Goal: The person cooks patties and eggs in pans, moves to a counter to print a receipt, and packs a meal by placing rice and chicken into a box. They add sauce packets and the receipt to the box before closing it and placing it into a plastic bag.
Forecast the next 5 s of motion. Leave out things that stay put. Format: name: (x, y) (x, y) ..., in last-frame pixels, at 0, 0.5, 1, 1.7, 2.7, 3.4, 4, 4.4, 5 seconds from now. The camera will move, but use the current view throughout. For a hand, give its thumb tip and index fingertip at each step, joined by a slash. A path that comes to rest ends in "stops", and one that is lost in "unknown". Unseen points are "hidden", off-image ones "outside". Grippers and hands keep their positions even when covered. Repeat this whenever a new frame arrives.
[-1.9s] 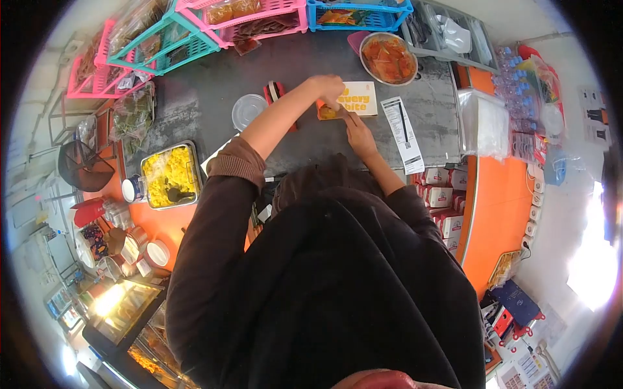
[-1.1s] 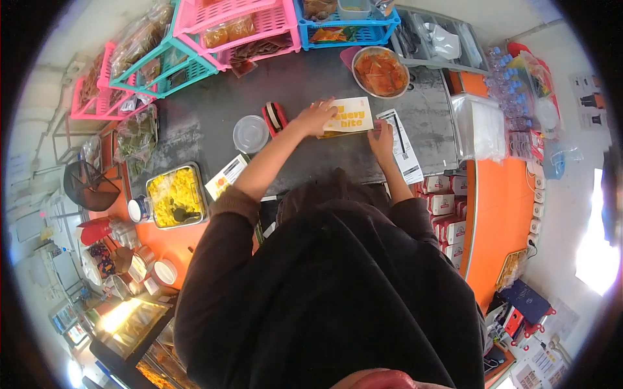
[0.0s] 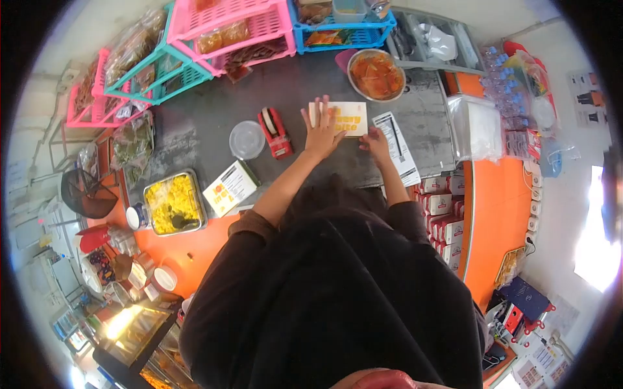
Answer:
left hand: (345, 132)/(337, 104) (356, 138)/(369, 111) (361, 131)/(360, 120) (356, 117)/(356, 111) (357, 120)/(355, 114) (361, 147)/(373, 125) (369, 143)/(368, 114) (468, 173)/(474, 166) (489, 168)/(493, 158)
right hand: (364, 134)/(367, 128) (365, 137)/(370, 130) (363, 134)/(367, 132) (355, 137)/(359, 130) (345, 144)/(339, 132) (379, 156)/(377, 149) (492, 148)/(491, 145) (480, 140)/(480, 141) (483, 142)/(483, 139)

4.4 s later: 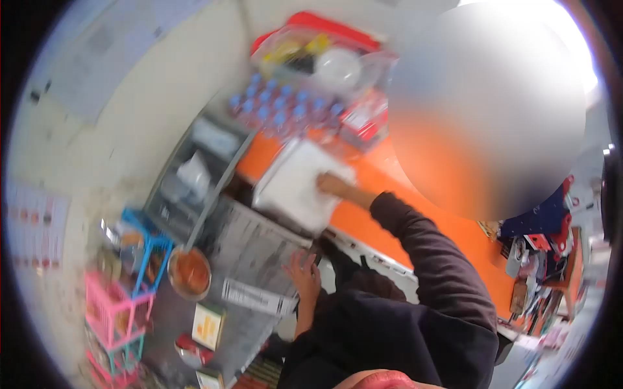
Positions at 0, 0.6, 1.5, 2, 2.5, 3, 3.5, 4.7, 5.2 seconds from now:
clear plastic carrier bag: (304, 185) (305, 178) (324, 192) (374, 170) (312, 218) (297, 345) outside outside (250, 355)
left hand: (315, 267)/(312, 256) (340, 223)/(334, 207) (340, 225)/(330, 209) (327, 228)/(319, 185) (298, 251)/(298, 244) (286, 340)/(284, 335) outside outside (253, 365)/(235, 358)
right hand: (320, 188)/(321, 188) (320, 192)/(317, 191) (351, 192)/(339, 186) (421, 92)/(408, 103) (385, 156)/(379, 135) (283, 314)/(285, 307) outside outside (260, 329)/(248, 323)

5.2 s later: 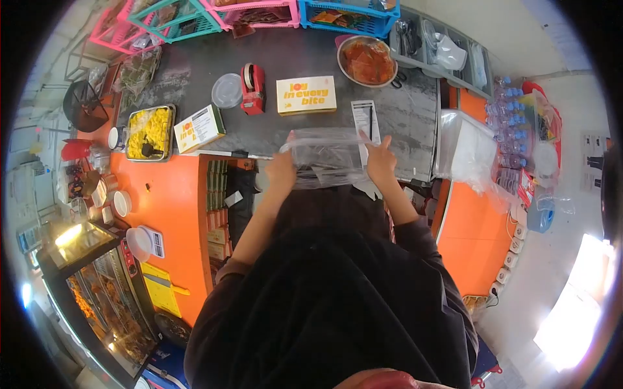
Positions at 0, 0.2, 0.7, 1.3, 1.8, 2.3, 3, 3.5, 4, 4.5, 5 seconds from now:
white and orange meal box: (306, 95) (305, 94) (270, 107) (311, 130) (321, 116) stops
clear plastic carrier bag: (328, 159) (333, 152) (315, 151) (312, 124) (319, 103) (318, 108) (324, 99) (334, 87) stops
thin clear plastic glove: hidden hidden hidden hidden (475, 30) (453, 53) (453, 35) outside (441, 20) (436, 18) (413, 6)
left hand: (291, 167)/(291, 142) (293, 158)/(303, 134) (289, 145)/(294, 122) (276, 131)/(282, 103) (268, 118)/(279, 89) (275, 121)/(284, 86) (292, 113)/(294, 82) (426, 12)/(425, 1) (426, 23)/(425, 18) (421, 37)/(417, 32) (392, 13)/(392, 20)
right hand: (371, 159)/(367, 143) (326, 119)/(314, 97) (269, 125)/(258, 76) (308, 143)/(298, 112) (427, 49)/(417, 44) (461, 63)/(466, 67) (453, 49)/(453, 53) (451, 19)/(426, 29) (445, 39)/(436, 46) (433, 38)/(430, 37) (408, 33)/(405, 21)

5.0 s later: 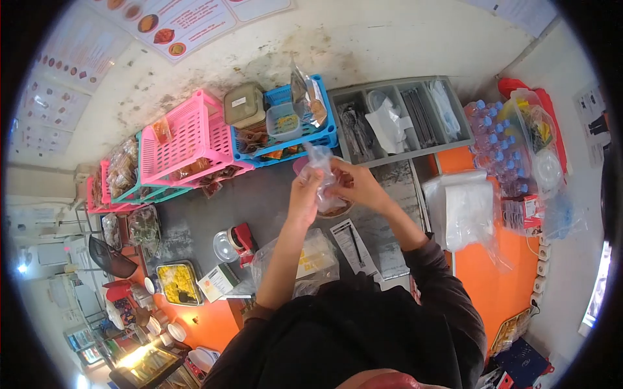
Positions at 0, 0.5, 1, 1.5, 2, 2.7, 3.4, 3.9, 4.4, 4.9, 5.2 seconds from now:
white and orange meal box: (307, 259) (307, 259) (307, 259) (302, 260) (294, 265) (278, 321) (296, 283) (296, 283) (293, 286) (312, 298) (310, 264)
clear plastic carrier bag: (297, 264) (297, 264) (301, 267) (289, 276) (288, 278) (291, 308) (306, 273) (312, 267) (297, 282) (309, 277) (312, 256)
thin clear plastic glove: (322, 178) (258, 211) (263, 283) hidden hidden hidden hidden hidden hidden hidden hidden
left hand: (314, 168)/(321, 167) (259, 202)/(265, 197) (268, 282)/(262, 270) (251, 295)/(245, 271) (253, 294)/(252, 274) (228, 318)/(213, 290) (277, 301)/(259, 270) (309, 282)/(310, 269) (304, 278)/(309, 273) (312, 295)/(316, 285) (310, 256)/(315, 244)
right hand: (341, 179)/(333, 164) (382, 140)/(379, 128) (280, 280)/(273, 276) (305, 270)/(276, 258) (299, 277)/(273, 260) (332, 345)/(342, 340) (346, 289)/(351, 265) (320, 263)/(330, 256) (291, 279)/(289, 261) (299, 254)/(291, 244) (340, 258)/(344, 256)

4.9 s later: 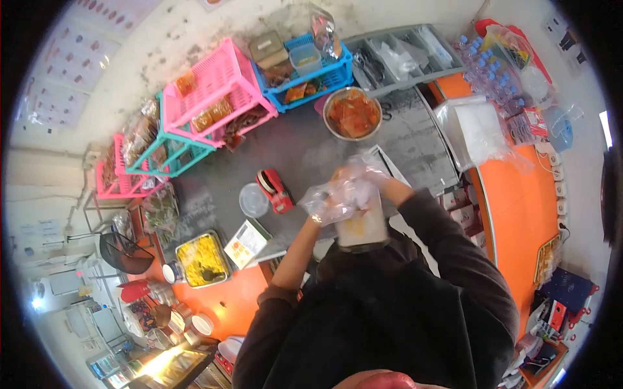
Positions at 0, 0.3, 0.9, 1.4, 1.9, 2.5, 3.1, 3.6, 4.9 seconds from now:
white and orange meal box: (360, 220) (350, 186) (331, 168) (342, 172) (335, 174) stops
clear plastic carrier bag: (350, 205) (349, 184) (332, 179) (331, 174) (334, 171) (330, 175) (323, 174) stops
left hand: (363, 204)/(364, 195) (350, 176)/(351, 166) (331, 174)/(332, 172) (340, 173)/(339, 176) (338, 177)/(332, 175) (333, 174)/(314, 174) (330, 176)/(325, 172) stops
right hand: (335, 183)/(325, 176) (379, 176)/(381, 176) (388, 165)/(385, 167) (402, 128)/(403, 126) (342, 186)/(340, 181) (337, 182)/(334, 174) (336, 177)/(340, 168) (339, 175)/(340, 167) (339, 176)/(347, 167)

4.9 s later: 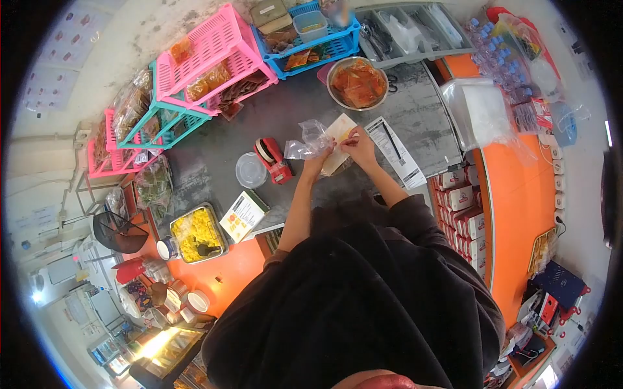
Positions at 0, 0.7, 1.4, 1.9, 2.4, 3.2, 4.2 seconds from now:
clear plastic carrier bag: (322, 143) (338, 140) (334, 149) stops
printed paper receipt: (395, 153) (395, 153) (390, 154) (393, 154) (415, 177) (427, 178) (251, 245)
black pen: (391, 141) (391, 141) (398, 131) (408, 128) (392, 139) stops
left hand: (332, 146)/(332, 140) (348, 144)/(335, 123) (396, 177)/(394, 178) (408, 168)/(403, 164) (416, 172)/(409, 168) (417, 157)/(413, 168) (261, 252)/(236, 237)
right hand: (342, 147)/(350, 137) (344, 146)/(339, 130) (397, 143)/(404, 133) (412, 139)/(413, 135) (430, 178)/(421, 168) (443, 162)/(448, 161) (270, 176)/(271, 174)

